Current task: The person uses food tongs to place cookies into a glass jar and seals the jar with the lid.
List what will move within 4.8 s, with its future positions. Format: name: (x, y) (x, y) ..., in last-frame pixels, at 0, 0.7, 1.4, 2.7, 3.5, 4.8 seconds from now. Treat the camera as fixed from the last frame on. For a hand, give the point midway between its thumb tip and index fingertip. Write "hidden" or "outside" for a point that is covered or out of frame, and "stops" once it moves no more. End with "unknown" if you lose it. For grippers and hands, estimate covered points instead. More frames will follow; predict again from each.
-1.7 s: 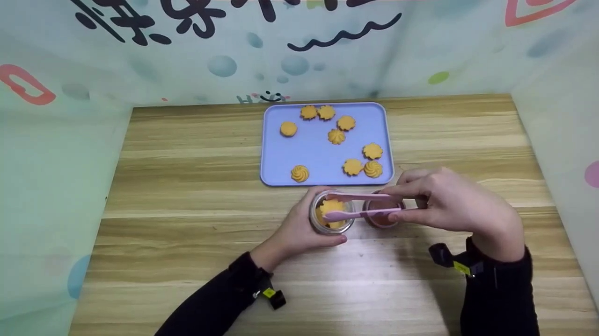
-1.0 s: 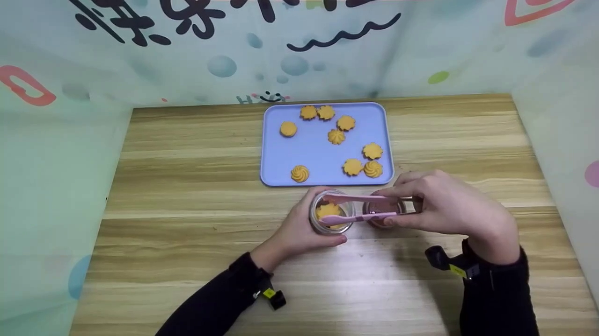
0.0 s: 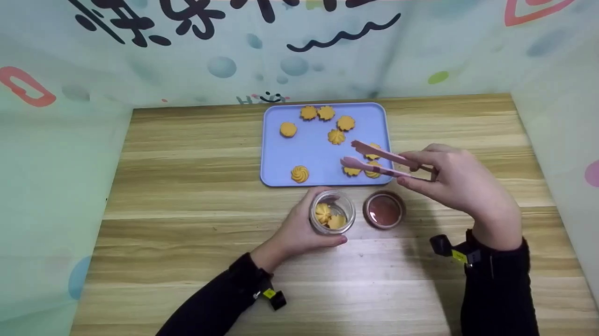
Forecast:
pink food tongs: (388, 164) (403, 175) (379, 159) (375, 153) (375, 190) (377, 206)
swirl cookie: (373, 170) (373, 169) (354, 151) (349, 145) (330, 190) (336, 211)
flower-shaped cookie: (373, 151) (373, 151) (372, 139) stops
flower-shaped cookie: (352, 168) (352, 168) (337, 161) stops
right hand: (397, 165) (412, 176) (388, 162) (387, 158) (392, 187) (391, 204)

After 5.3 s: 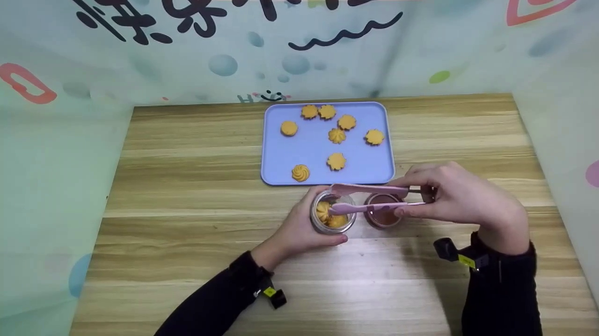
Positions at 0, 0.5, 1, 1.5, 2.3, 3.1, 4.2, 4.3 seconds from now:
pink food tongs: (378, 199) (384, 152) (356, 157) (331, 174) (371, 160) stops
swirl cookie: (300, 173) (300, 173) (300, 173) (300, 173) (342, 156) stops
flower-shaped cookie: (336, 161) (336, 161) (336, 161) (336, 161) (353, 168) stops
right hand: (391, 197) (394, 157) (363, 157) (340, 171) (379, 163) (378, 169) (379, 164) (379, 163)

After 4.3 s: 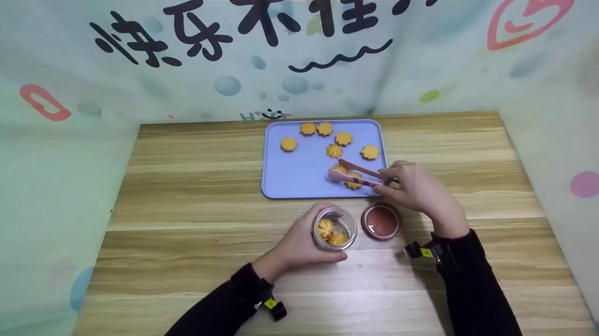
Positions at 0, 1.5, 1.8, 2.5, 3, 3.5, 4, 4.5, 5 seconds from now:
pink food tongs: (365, 177) (380, 218) (378, 217) (383, 155) (368, 155) (388, 157) (393, 160) (392, 159) (388, 160)
swirl cookie: (338, 172) (338, 222) stops
right hand: (375, 177) (392, 217) (388, 217) (391, 162) (377, 159) (393, 163) (403, 170) stops

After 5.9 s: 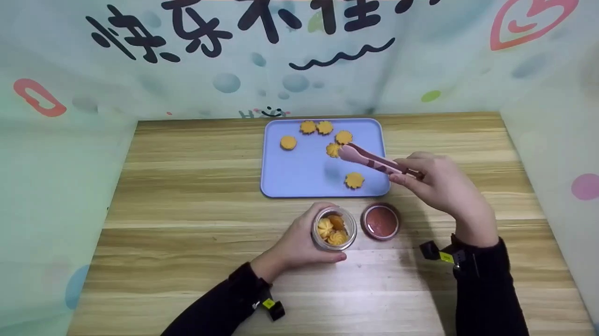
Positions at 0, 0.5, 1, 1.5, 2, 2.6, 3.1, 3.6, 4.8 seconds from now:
pink food tongs: (378, 163) (377, 199) (377, 217) (374, 221) (374, 217) (382, 172) (385, 174) (384, 177) (379, 185)
flower-shaped cookie: (346, 151) (334, 196) (331, 218) (330, 224) (334, 238) stops
right hand: (389, 170) (395, 201) (392, 215) (392, 222) (388, 216) (393, 177) (395, 180) (396, 183) (389, 187)

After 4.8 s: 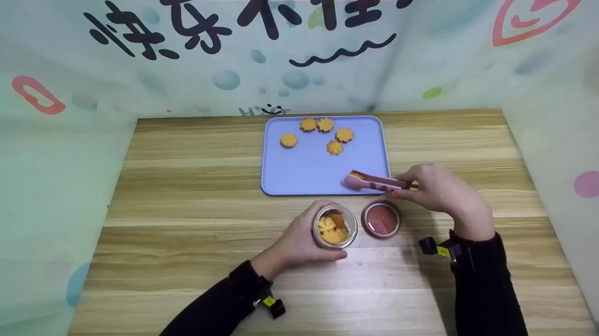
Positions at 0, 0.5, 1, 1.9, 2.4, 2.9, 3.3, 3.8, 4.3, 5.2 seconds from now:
pink food tongs: (380, 183) (380, 178) (374, 195) (369, 215) (368, 220) (369, 215) (368, 190) (370, 155) (368, 141) (363, 144)
flower-shaped cookie: (356, 178) (353, 173) (336, 194) (331, 219) (330, 224) stops
right hand: (389, 185) (393, 180) (392, 197) (386, 213) (383, 217) (382, 211) (380, 192) (378, 160) (377, 145) (371, 150)

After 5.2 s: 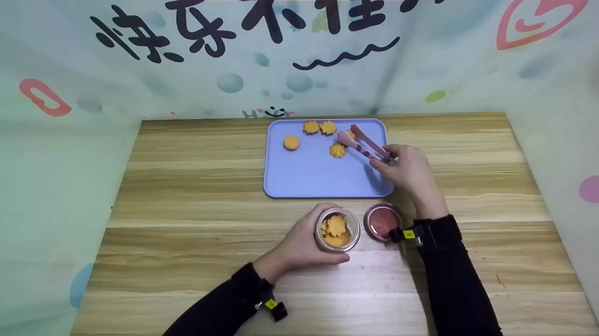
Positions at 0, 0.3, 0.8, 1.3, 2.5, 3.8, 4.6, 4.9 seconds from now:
pink food tongs: (366, 147) (364, 148) (366, 148) (368, 155) (375, 218) (368, 178) (362, 147) (354, 136)
flower-shaped cookie: (348, 135) (346, 136) (343, 140) (333, 145) (334, 227) (335, 239) stops
right hand: (374, 153) (373, 154) (376, 151) (382, 161) (391, 214) (384, 181) (370, 150) (362, 141)

